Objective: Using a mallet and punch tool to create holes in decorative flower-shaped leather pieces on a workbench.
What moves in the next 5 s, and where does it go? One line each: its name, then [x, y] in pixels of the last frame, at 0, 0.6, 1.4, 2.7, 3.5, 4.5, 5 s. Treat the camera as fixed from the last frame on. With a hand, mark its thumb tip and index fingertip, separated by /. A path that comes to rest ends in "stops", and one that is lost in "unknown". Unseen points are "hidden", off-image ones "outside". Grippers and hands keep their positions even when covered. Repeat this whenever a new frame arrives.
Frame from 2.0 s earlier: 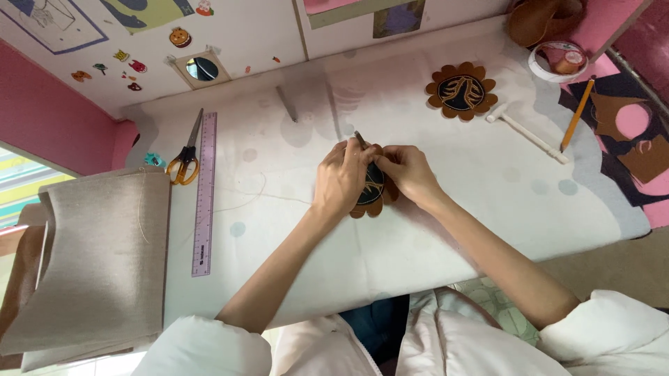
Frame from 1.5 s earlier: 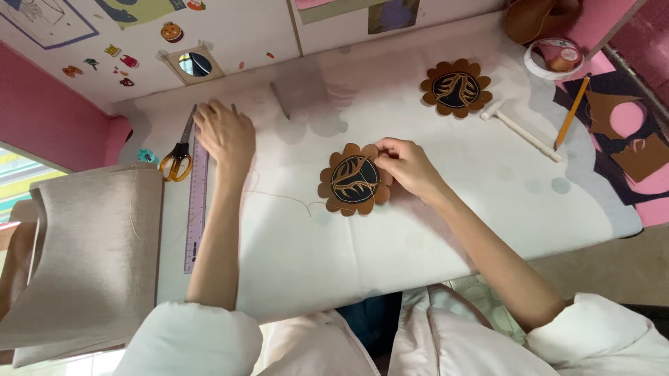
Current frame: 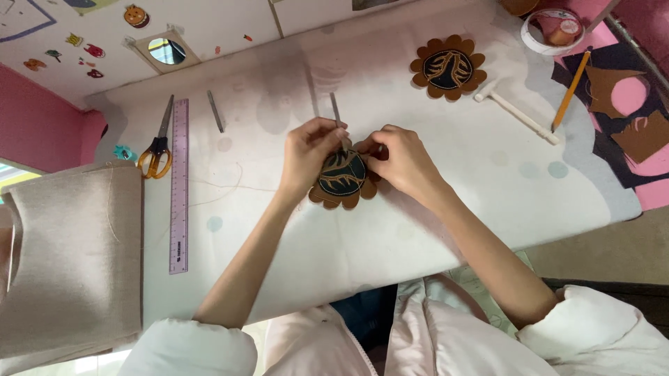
small white mallet: [516, 111] [516, 111] [516, 111] [516, 111] [513, 109] [397, 86] [384, 129]
wider metal pronged punch: [338, 117] [345, 124] [346, 125] [352, 130] [361, 132] [354, 129] [354, 131]
left hand: [345, 134]/[346, 129] [351, 136]/[350, 137] [351, 138]/[352, 137] [356, 142]/[356, 141] [351, 143]/[358, 143] [350, 142]/[352, 142] [350, 142]/[352, 143]
right hand: [367, 160]/[361, 151] [369, 160]/[364, 151] [369, 159]/[365, 151] [370, 160]/[366, 150] [531, 132]/[542, 127] [446, 109]/[481, 145] [417, 151]/[444, 177]

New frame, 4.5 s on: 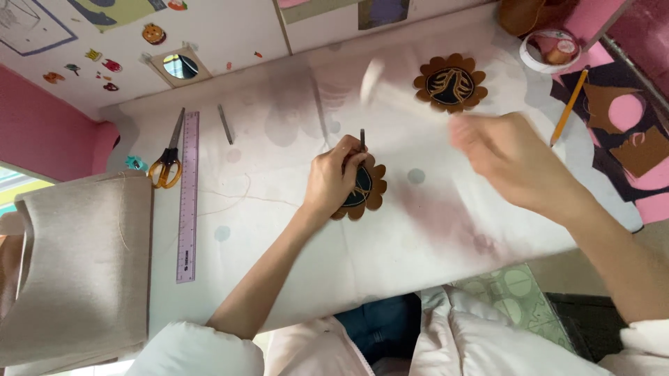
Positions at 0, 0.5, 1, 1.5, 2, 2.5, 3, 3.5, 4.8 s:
small white mallet: [408, 101] [393, 142] [396, 142] [422, 96] [431, 92] [443, 108] [449, 113] [499, 95] [442, 120]
right hand: [453, 124]/[487, 158] [425, 163]/[450, 189] [433, 168]/[456, 186] [457, 163]/[460, 168] [463, 163]/[462, 166] [457, 175]/[458, 185] [459, 174]/[457, 174] [476, 171]/[470, 181] [499, 129]/[506, 175]

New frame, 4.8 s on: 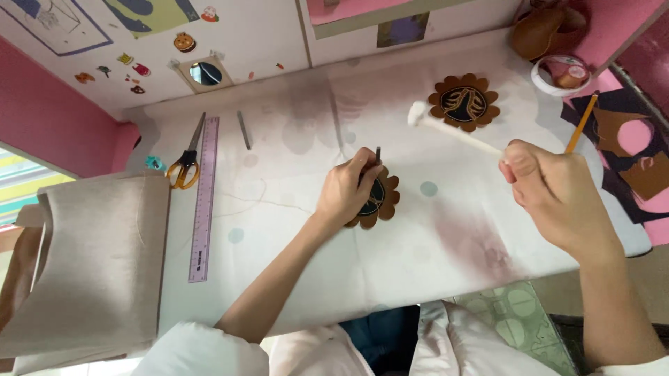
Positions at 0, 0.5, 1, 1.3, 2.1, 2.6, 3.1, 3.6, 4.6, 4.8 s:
brown leather flower with black center: [373, 195] [356, 188] [371, 190] [370, 189] [370, 190] [373, 192] [372, 194] [371, 193] [363, 192] [364, 191]
small white mallet: [460, 135] [549, 120] [484, 139] [425, 138] [420, 140] [427, 141] [435, 152] stops
wider metal pronged punch: [377, 157] [343, 139] [354, 146] [362, 153] [359, 151] [364, 154] [368, 156] [369, 155] [289, 144] [289, 144]
left hand: [375, 168]/[370, 170] [347, 144]/[341, 157] [360, 150]/[358, 158] [371, 159]/[372, 156] [365, 155]/[366, 155] [374, 163]/[372, 164] [376, 164]/[374, 163] [374, 163]/[371, 165] [259, 132]/[252, 114] [237, 144]/[238, 139]
right hand: [514, 146]/[518, 190] [584, 138]/[585, 183] [499, 157]/[453, 187] [427, 148]/[426, 175] [417, 145]/[419, 170] [425, 152]/[429, 178] [392, 179]/[386, 173] [390, 181]/[386, 175] [373, 184]/[380, 160] [372, 187]/[384, 175]

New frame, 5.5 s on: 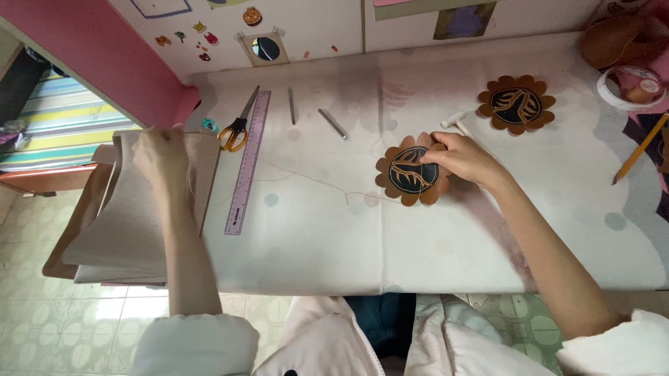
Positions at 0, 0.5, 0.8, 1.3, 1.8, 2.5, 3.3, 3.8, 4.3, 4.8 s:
brown leather flower with black center: [414, 169] [412, 172] [416, 168] [431, 162] [432, 163] [437, 171] [437, 171] [437, 171] [425, 169] [415, 165]
needle with tan thread: [293, 173] [293, 173] [296, 175] [297, 176] [298, 174] [304, 140] [291, 143] [299, 199] [314, 262] [321, 207]
left hand: [177, 130]/[181, 147] [189, 140]/[172, 140] [185, 137]/[172, 134] [203, 137]/[197, 131] [209, 138]/[207, 138] [297, 128]/[314, 124] [197, 63]/[219, 83] outside [51, 121]/[39, 72] [306, 93]/[330, 89]
right hand: [420, 160]/[423, 158] [422, 162]/[428, 163] [428, 162]/[439, 159] [441, 156]/[452, 153] [446, 156]/[455, 145] [303, 151]/[288, 134] [302, 153]/[304, 181] [361, 169]/[357, 184] [438, 162]/[444, 140] [428, 153]/[435, 152]

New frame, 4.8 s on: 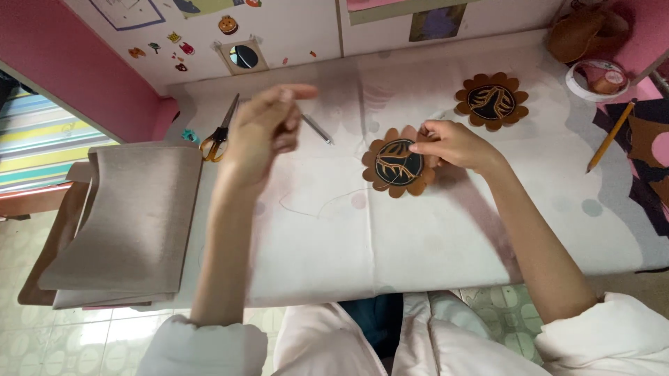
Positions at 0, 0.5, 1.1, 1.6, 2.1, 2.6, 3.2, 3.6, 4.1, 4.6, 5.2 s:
brown leather flower with black center: [399, 162] [373, 149] [368, 136] [367, 137] [362, 136] [356, 140] [377, 156] [368, 159] [406, 139] [389, 148] [379, 158]
needle with tan thread: [308, 209] [292, 198] [295, 197] [297, 198] [296, 197] [295, 197] [331, 205] [342, 207] [319, 141] [355, 159] [412, 149]
left hand: [286, 96]/[310, 90] [355, 139]/[364, 136] [368, 152]/[369, 151] [366, 156]/[368, 156] [365, 156]/[367, 156] [363, 156]/[361, 160] [362, 139]/[368, 144] [370, 146]/[377, 150] [250, 105]/[260, 104] [347, 139]/[355, 136] [371, 153]/[367, 158]
right hand: [411, 150]/[418, 149] [390, 149]/[389, 149] [389, 141]/[384, 134] [388, 143]/[383, 137] [384, 150]/[374, 140] [378, 153]/[369, 145] [386, 136]/[381, 132] [377, 152]/[375, 146] [409, 115]/[403, 113] [392, 127]/[390, 129] [380, 141]/[382, 144]

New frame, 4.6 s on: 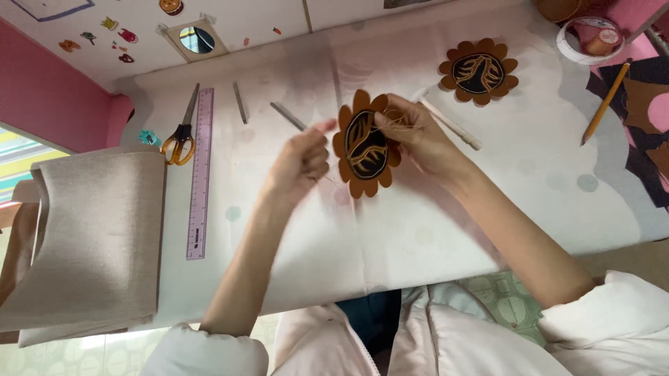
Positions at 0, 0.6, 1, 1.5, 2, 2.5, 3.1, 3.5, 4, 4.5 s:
brown leather flower with black center: [366, 144] [355, 156] [360, 153] [372, 144] [380, 140] [403, 136] [408, 123] [405, 128] [388, 139] [369, 144]
needle with tan thread: [332, 151] [394, 136] [303, 149] [262, 114] [258, 123] [332, 139] [359, 143] [360, 142] [358, 139] [265, 138]
left hand: [322, 130]/[330, 126] [349, 144]/[345, 149] [282, 116]/[290, 114] [207, 110]/[210, 127] [189, 127]/[196, 129] [284, 112]/[296, 112] [359, 151]/[370, 148] [356, 152]/[367, 149] [352, 153]/[363, 148] [349, 148]/[358, 147]
right hand: [370, 115]/[367, 116] [357, 132]/[359, 134] [365, 124]/[367, 131] [373, 116]/[370, 119] [380, 110]/[375, 112] [389, 115]/[375, 120] [386, 119]/[367, 124] [384, 123]/[364, 129] [378, 125]/[378, 130] [372, 122]/[367, 128]

